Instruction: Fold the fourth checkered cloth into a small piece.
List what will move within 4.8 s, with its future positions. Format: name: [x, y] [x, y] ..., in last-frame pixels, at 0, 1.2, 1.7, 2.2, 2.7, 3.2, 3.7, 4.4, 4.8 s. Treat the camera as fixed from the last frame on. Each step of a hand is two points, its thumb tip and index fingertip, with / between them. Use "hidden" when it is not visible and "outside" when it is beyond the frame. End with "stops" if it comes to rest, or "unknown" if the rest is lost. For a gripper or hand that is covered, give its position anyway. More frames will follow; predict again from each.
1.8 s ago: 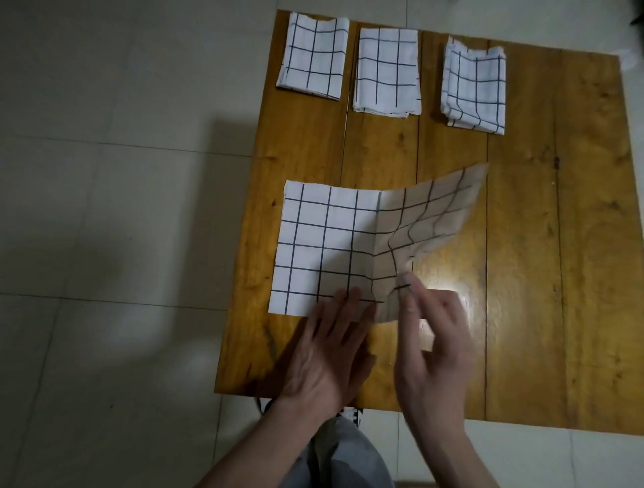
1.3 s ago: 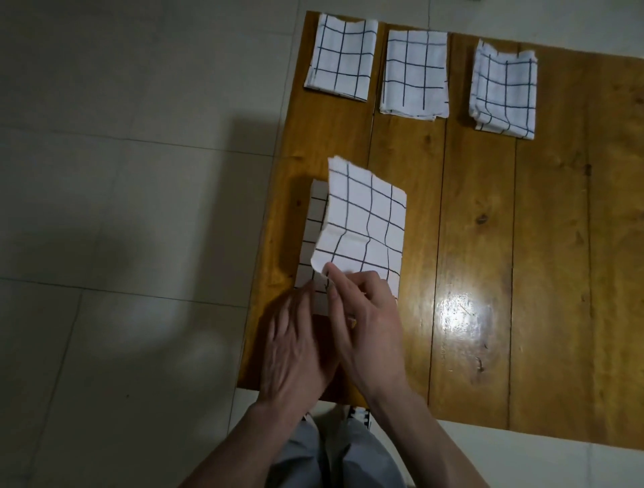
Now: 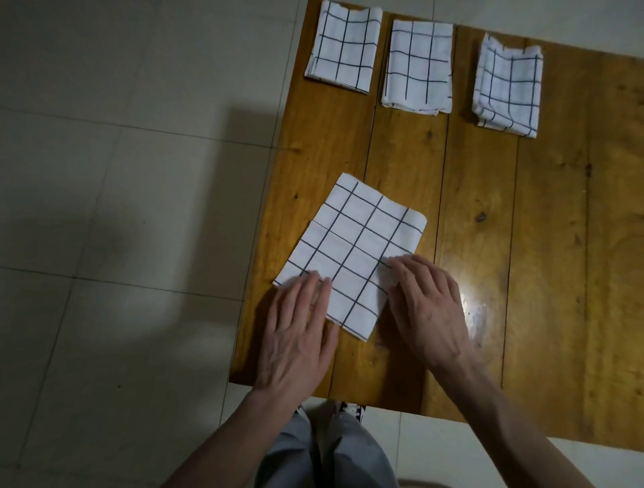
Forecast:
white checkered cloth: [351, 254] [367, 251] [369, 252] [367, 252] [367, 252] [367, 252] [369, 254] [368, 254] [337, 247]
left hand: [334, 317]/[320, 277] [352, 344]/[344, 292] [335, 317]/[309, 269] [352, 340]/[340, 291] [337, 341]/[325, 292] [368, 327]/[350, 279] [376, 328]/[362, 280] [375, 329]/[356, 283] [336, 327]/[312, 274]
right hand: [393, 291]/[397, 260] [393, 318]/[405, 273] [381, 324]/[404, 279] [368, 344]/[383, 295] [406, 334]/[424, 290] [413, 294]/[437, 273] [412, 286]/[437, 284] [402, 296]/[390, 297] [356, 292]/[350, 265]

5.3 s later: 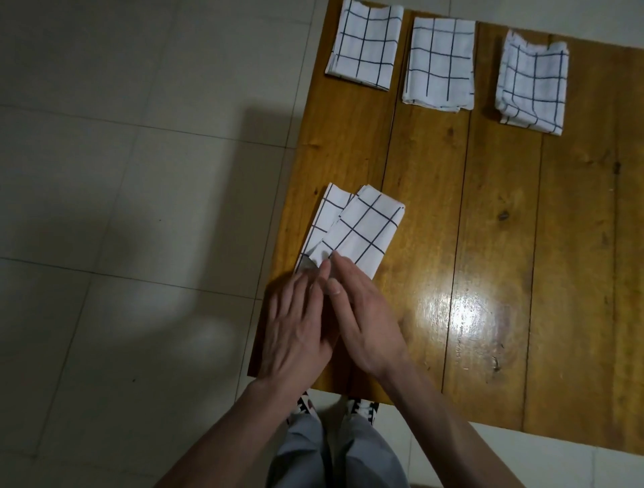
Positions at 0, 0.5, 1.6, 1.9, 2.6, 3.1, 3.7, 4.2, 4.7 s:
white checkered cloth: [349, 236] [337, 246] [346, 241] [344, 241] [343, 241] [350, 246] [345, 264] [369, 263] [595, 213]
left hand: [335, 318]/[319, 260] [318, 304]/[309, 277] [332, 314]/[317, 273] [336, 316]/[318, 273] [325, 312]/[309, 271] [319, 282]/[321, 247] [335, 281]/[297, 274] [351, 270]/[327, 243] [530, 144]/[486, 129]
right hand: [332, 280]/[331, 251] [373, 262]/[367, 230] [350, 307]/[354, 265] [334, 325]/[336, 280] [377, 301]/[389, 263] [377, 258]/[381, 235] [365, 264]/[385, 240] [384, 271]/[391, 263] outside

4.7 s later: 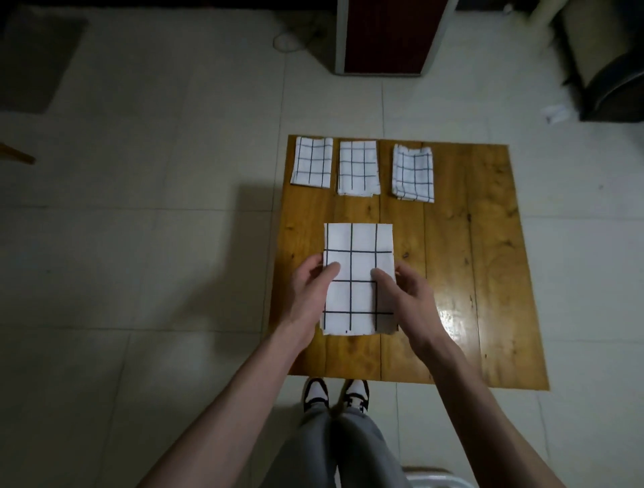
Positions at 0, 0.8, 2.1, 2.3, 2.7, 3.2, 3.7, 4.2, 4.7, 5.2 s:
white checkered cloth: [358, 279] [536, 269] outside outside outside outside outside outside outside outside
left hand: [339, 262]/[334, 252] [503, 243]/[510, 235] outside outside outside outside outside outside outside outside
right hand: [378, 270]/[372, 263] [591, 269]/[579, 270] outside outside outside outside outside outside outside outside

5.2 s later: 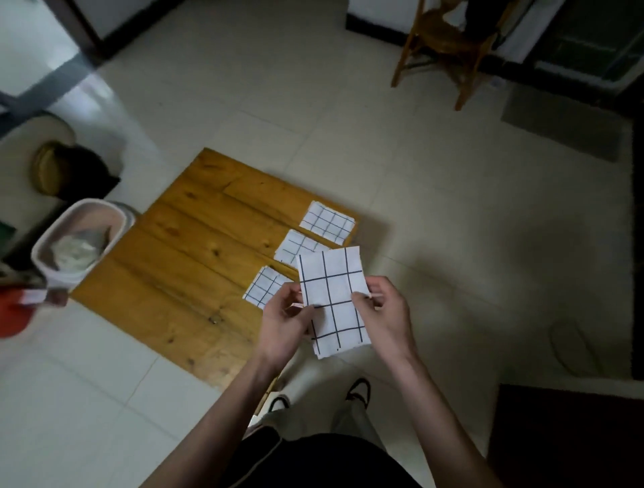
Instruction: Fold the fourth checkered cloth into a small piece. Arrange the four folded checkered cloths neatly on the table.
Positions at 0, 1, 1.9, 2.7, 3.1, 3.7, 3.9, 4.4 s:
white checkered cloth: [334, 300] [229, 333] [244, 345] stops
left hand: [314, 306]/[314, 294] [200, 355]/[200, 346] [221, 359]/[219, 355] [224, 357]/[219, 357] [212, 350]/[196, 345] [246, 285]/[218, 283] [271, 247]/[242, 251] [299, 210]/[273, 214]
right hand: [357, 294]/[357, 284] [238, 315]/[235, 311] [244, 327]/[243, 323] [246, 331]/[245, 322] [230, 333]/[221, 311] [267, 259]/[260, 232] [290, 221]/[279, 200] [309, 186]/[297, 170]

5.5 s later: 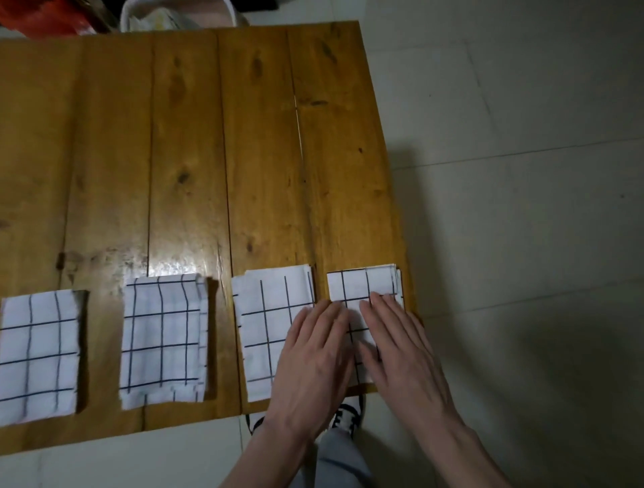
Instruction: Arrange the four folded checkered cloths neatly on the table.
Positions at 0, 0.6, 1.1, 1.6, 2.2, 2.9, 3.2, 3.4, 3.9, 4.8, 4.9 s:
white checkered cloth: [165, 340] [165, 340] [165, 340] [165, 340] [165, 340] [165, 340] [164, 338] [177, 338] [192, 334] [183, 338] [183, 338]
white checkered cloth: [369, 322] [374, 308] [374, 312] [379, 313] stops
left hand: [349, 347]/[348, 310] [358, 337]/[354, 300] [320, 334]/[312, 299] [271, 350]/[258, 309] [274, 343]/[259, 305] [156, 349]/[148, 314] [126, 347]/[125, 311] [146, 360]/[144, 322] [165, 357]/[162, 323] [114, 365]/[113, 326] [81, 367]/[75, 330]
right hand: [365, 341]/[367, 302] [373, 328]/[372, 289] [357, 334]/[366, 291] [284, 352]/[284, 305] [283, 347]/[285, 304] [202, 340]/[216, 291] [164, 361]/[175, 317] [168, 363]/[180, 319] [187, 362]/[196, 320] [139, 359]/[147, 317] [110, 360]/[115, 317]

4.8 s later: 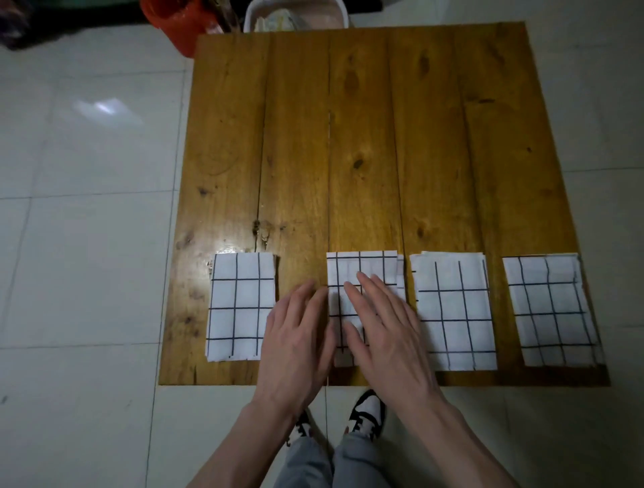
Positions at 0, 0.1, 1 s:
left hand: [331, 321]/[324, 288] [304, 319]/[297, 287] [241, 322]/[235, 295]
right hand: [352, 320]/[352, 284] [330, 317]/[331, 280] [258, 325]/[264, 291]

